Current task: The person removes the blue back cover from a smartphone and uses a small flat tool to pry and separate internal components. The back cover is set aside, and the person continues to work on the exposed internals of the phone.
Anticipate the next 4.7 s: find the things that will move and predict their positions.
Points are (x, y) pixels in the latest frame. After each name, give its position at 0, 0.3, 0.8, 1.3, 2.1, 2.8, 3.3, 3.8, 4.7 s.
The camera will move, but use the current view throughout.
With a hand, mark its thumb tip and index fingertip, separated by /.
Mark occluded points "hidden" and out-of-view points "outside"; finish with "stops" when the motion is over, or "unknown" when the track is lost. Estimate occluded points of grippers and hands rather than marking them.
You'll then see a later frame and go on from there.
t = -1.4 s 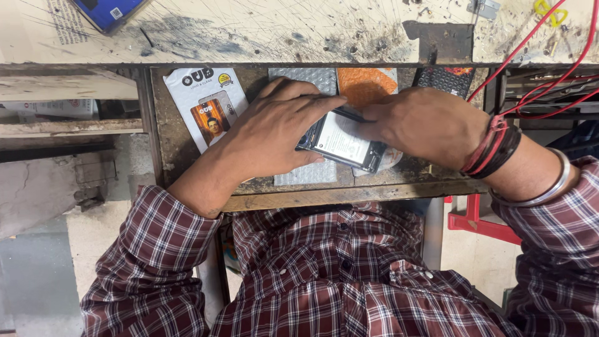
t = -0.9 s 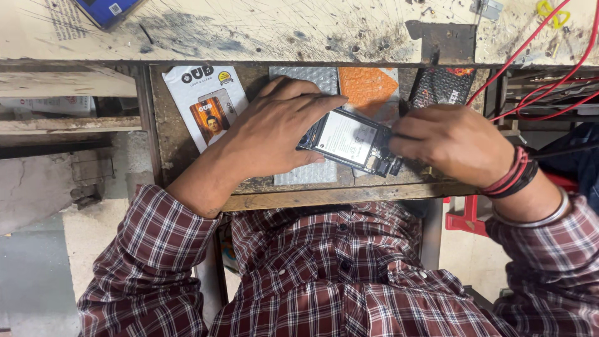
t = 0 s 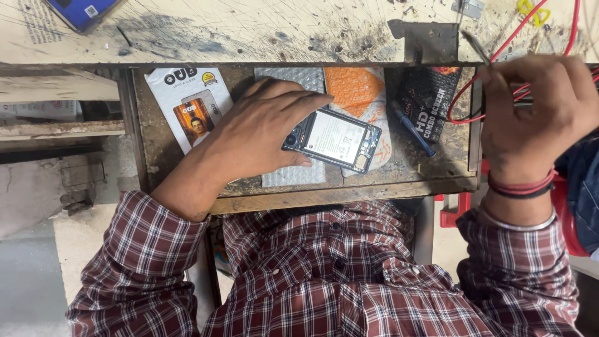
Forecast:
opened smartphone with white battery: (326, 137) (329, 138) (330, 138) (328, 137) (335, 131) (339, 129) (339, 126) (335, 119) (334, 115)
small black plastic phone cover piece: (475, 47) (459, 25) stops
small blue-handled pry tool: (413, 129) (413, 129) (413, 129) (409, 121) (377, 143) (341, 148) hidden hidden hidden
left hand: (303, 167)/(325, 97) (305, 167)/(327, 99) (306, 166)/(327, 100) (305, 166)/(326, 99) (318, 165)/(334, 95) (314, 120)/(323, 97) (316, 116)/(321, 98) stops
right hand: (488, 84)/(503, 90) (487, 71)/(489, 70) (472, 105)/(476, 99) (417, 135)/(425, 127) (401, 152)/(390, 141) (370, 158)/(349, 143) (352, 175)/(350, 167) (341, 164)/(348, 157) (334, 164)/(338, 155)

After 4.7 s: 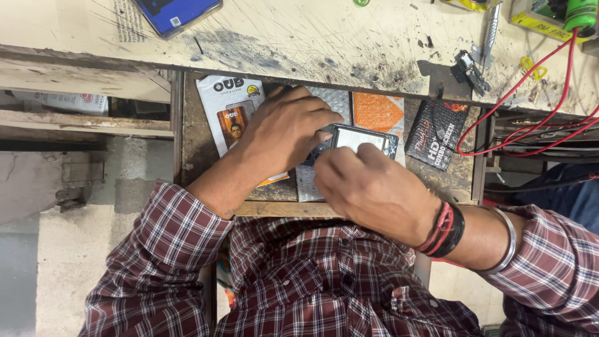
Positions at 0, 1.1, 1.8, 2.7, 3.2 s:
opened smartphone with white battery: (346, 140) (341, 139) (337, 145) (339, 154) (339, 151)
left hand: (325, 139)/(335, 120) (322, 137)/(329, 121) (327, 140)/(333, 123) (325, 153)/(333, 133) (327, 138)/(322, 130)
right hand: (346, 185)/(350, 176) (347, 180)/(348, 173) (360, 176)/(358, 172) (373, 150)/(375, 139) (371, 148)/(372, 137)

